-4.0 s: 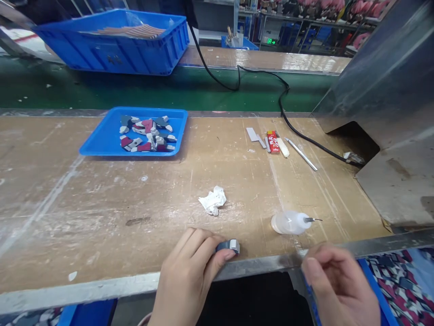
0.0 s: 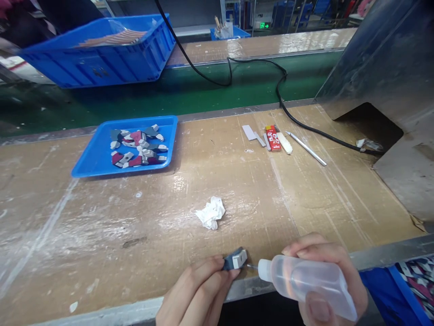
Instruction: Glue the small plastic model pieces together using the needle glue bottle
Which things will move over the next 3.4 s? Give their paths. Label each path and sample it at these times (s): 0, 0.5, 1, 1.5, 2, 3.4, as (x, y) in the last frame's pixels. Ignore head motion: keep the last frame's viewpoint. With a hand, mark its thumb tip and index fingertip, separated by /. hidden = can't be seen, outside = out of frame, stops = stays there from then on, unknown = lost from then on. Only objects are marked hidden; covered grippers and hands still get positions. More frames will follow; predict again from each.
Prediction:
translucent needle-tip glue bottle: (307, 282) (322, 247) (328, 254) (329, 261) (317, 264) (367, 280)
small blue-gray, white and maroon plastic model piece: hidden (237, 259) (243, 260) (249, 262) stops
right hand: (311, 293)/(302, 261) (356, 267)/(320, 234) (317, 264)/(328, 235) (305, 258)/(318, 243) (288, 268)/(305, 250) (314, 275)/(352, 260)

